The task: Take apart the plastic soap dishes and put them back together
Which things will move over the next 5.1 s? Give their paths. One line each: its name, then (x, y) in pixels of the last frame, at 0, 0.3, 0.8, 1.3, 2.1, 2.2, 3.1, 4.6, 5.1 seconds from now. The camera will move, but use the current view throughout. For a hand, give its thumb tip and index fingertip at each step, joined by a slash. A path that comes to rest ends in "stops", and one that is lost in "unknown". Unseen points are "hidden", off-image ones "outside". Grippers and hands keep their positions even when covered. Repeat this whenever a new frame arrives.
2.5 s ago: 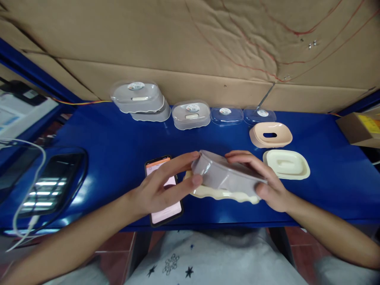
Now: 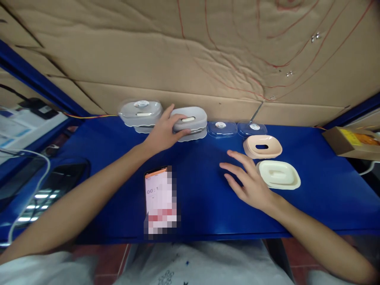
grey soap dish insert: (189, 119) (188, 120) (188, 119) (188, 119) (192, 124) (196, 130) (215, 173) (213, 188) (179, 130)
cream soap dish base: (188, 120) (188, 121) (188, 120) (188, 120) (192, 124) (196, 130) (216, 169) (214, 185) (179, 131)
clear soap dish lid: (222, 128) (222, 128) (221, 131) (218, 159) (217, 149) (223, 146) (214, 164) (212, 181) (178, 125)
left hand: (191, 131)/(187, 117) (188, 136)/(185, 118) (205, 196)/(212, 182) (208, 186)/(211, 177) (189, 137)/(181, 111) (193, 147)/(187, 116) (206, 192)/(207, 150) (201, 211)/(214, 161) (183, 142)/(168, 116)
right hand: (230, 176)/(219, 166) (227, 166)/(220, 151) (221, 146)/(221, 133) (225, 172)/(217, 161) (226, 164)/(229, 142) (229, 163)/(239, 140) (223, 184)/(222, 163) (231, 187)/(221, 179) (232, 165)/(232, 147)

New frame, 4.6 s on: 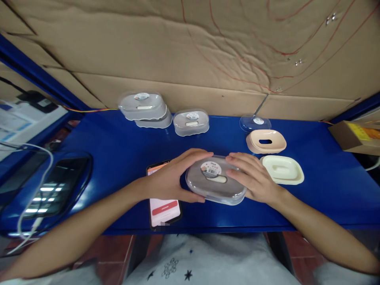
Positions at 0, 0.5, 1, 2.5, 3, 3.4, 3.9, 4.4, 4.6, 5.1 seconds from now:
grey soap dish insert: (216, 183) (181, 124) (190, 115) stops
cream soap dish base: (217, 180) (181, 125) (190, 115) hidden hidden hidden hidden hidden hidden hidden
clear soap dish lid: (215, 175) (179, 118) (189, 109) stops
peach soap dish insert: (266, 142) (266, 142) (266, 142) (266, 142) (260, 140) (253, 145) (243, 151) (237, 155) (233, 157) (218, 177)
cream soap dish base: (283, 169) (283, 169) (278, 172) (216, 184) (215, 186) (215, 183) (213, 182) (214, 185) (215, 182) (213, 194)
left hand: (204, 205)/(217, 155) (185, 136)/(170, 109) (190, 125)/(180, 104) (206, 194)/(218, 179) (203, 205)/(216, 176) (203, 203)/(218, 171) (201, 199)/(216, 167) (201, 204)/(216, 170) (203, 202)/(215, 160) (204, 202)/(214, 154)
right hand: (234, 181)/(225, 174) (235, 160)/(235, 141) (264, 153)/(267, 152) (234, 179)/(224, 166) (247, 159)/(245, 142) (251, 157)/(244, 146) (242, 163)/(232, 155) (233, 171)/(226, 159) (234, 176)/(226, 162) (221, 199)/(211, 186)

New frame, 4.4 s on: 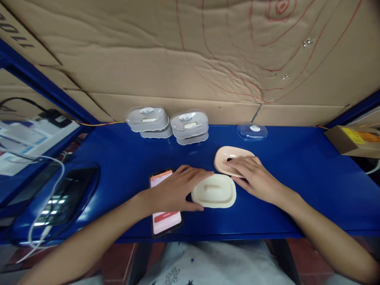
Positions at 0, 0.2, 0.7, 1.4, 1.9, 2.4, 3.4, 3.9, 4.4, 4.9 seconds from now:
peach soap dish insert: (233, 161) (228, 163) (214, 182) (212, 185) (214, 189) (212, 190) (211, 180) stops
cream soap dish base: (214, 191) (215, 188) (212, 199) (214, 193) (215, 189) (215, 189) (212, 179) stops
clear soap dish lid: (252, 131) (252, 131) (252, 131) (252, 131) (252, 131) (241, 143) (217, 167) (213, 176) stops
left hand: (202, 211)/(215, 176) (204, 209)/(214, 167) (204, 208)/(212, 161) (203, 208)/(216, 173) (204, 207)/(217, 175) (204, 208)/(216, 177) (204, 199)/(204, 162) (201, 199)/(206, 159) stops
right hand: (232, 177)/(224, 165) (232, 182)/(224, 168) (220, 204)/(211, 192) (219, 206)/(208, 196) (238, 162)/(232, 146) (241, 152)/(239, 146) (233, 179)/(225, 165) (224, 194)/(214, 182) stops

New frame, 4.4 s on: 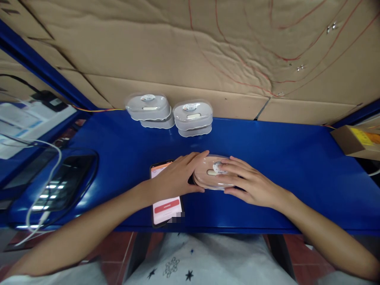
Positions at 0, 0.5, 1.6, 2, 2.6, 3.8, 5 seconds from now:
peach soap dish insert: (214, 173) (214, 173) (215, 174) (215, 172) (213, 169) (212, 171) (218, 159)
cream soap dish base: (213, 173) (212, 172) (215, 173) (214, 172) (213, 169) (211, 170) (217, 159)
clear soap dish lid: (216, 169) (216, 169) (216, 168) (216, 168) (215, 165) (214, 167) (219, 155)
left hand: (203, 190)/(209, 152) (203, 192)/(210, 152) (204, 192)/(215, 155) (206, 189)/(215, 157) (204, 186)/(214, 153) (204, 190)/(214, 156) (199, 164)/(198, 162)
right hand: (227, 192)/(216, 179) (227, 190)/(215, 178) (225, 191)/(215, 170) (225, 188)/(216, 166) (224, 185)/(222, 156) (225, 185)/(218, 158) (231, 182)/(227, 179)

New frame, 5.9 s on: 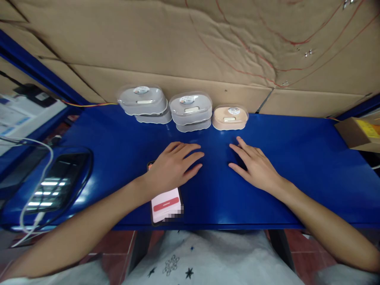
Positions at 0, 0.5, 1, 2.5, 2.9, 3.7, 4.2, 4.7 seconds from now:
grey soap dish insert: (191, 110) (191, 110) (189, 114) (243, 144) (240, 143) (253, 138) stops
clear soap dish lid: (191, 105) (191, 105) (187, 108) (244, 138) (242, 138) (254, 132) stops
clear soap dish lid: hidden hidden hidden (193, 113) (186, 123) (196, 136) (191, 133) (195, 116)
grey soap dish insert: (194, 126) (194, 126) (194, 126) (194, 126) (186, 129) (215, 172) stops
cream soap dish base: hidden hidden hidden (193, 120) (186, 129) (216, 171) stops
left hand: (200, 163)/(204, 157) (186, 133)/(182, 101) (187, 132)/(180, 107) (192, 150)/(193, 130) (184, 140)/(185, 124) (195, 150)/(192, 131) (187, 143)/(183, 143) (207, 188)/(214, 158)
right hand: (230, 163)/(230, 145) (232, 166)/(229, 151) (232, 165)/(227, 151) (254, 152)/(251, 136) (243, 157)/(239, 141) (227, 184)/(219, 166) (228, 187)/(220, 176) (226, 187)/(219, 175)

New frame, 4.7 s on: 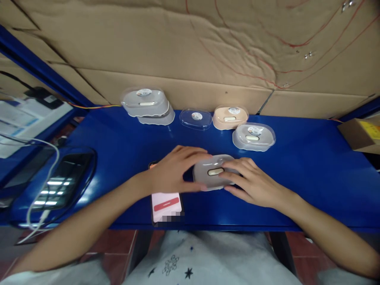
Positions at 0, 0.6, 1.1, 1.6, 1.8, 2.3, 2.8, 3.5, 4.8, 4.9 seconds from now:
grey soap dish insert: (254, 139) (254, 139) (254, 139) (254, 139) (254, 139) (254, 139) (254, 139) (252, 139) (273, 131) (273, 131)
clear soap dish lid: (255, 133) (255, 133) (255, 133) (255, 133) (255, 133) (255, 133) (255, 133) (253, 133) (273, 125) (273, 125)
peach soap dish insert: (230, 119) (230, 119) (230, 119) (230, 119) (230, 119) (230, 119) (230, 119) (230, 119) (229, 125) (231, 132)
clear soap dish lid: (232, 114) (232, 114) (232, 114) (232, 114) (232, 114) (232, 114) (232, 114) (232, 114) (231, 119) (232, 126)
grey soap dish insert: (216, 172) (215, 171) (213, 162) (196, 138) (192, 131) (197, 135) stops
cream soap dish base: (216, 172) (215, 181) (212, 174) (207, 167) (207, 166) (208, 165) (209, 163) (204, 161) stops
left hand: (207, 188)/(214, 159) (208, 171)/(212, 166) (203, 153)/(202, 167) (190, 153)/(193, 143) (183, 143)/(190, 135) (183, 145)/(190, 140) (205, 181)/(208, 160) (200, 174)/(202, 163) stops
right hand: (226, 187)/(219, 176) (236, 175)/(222, 168) (236, 174)/(219, 173) (228, 182)/(217, 175) (227, 182)/(218, 175) (227, 183)/(217, 174) (227, 184)/(216, 174) (244, 153)/(245, 133) (226, 133)/(229, 120) (228, 140)/(232, 129)

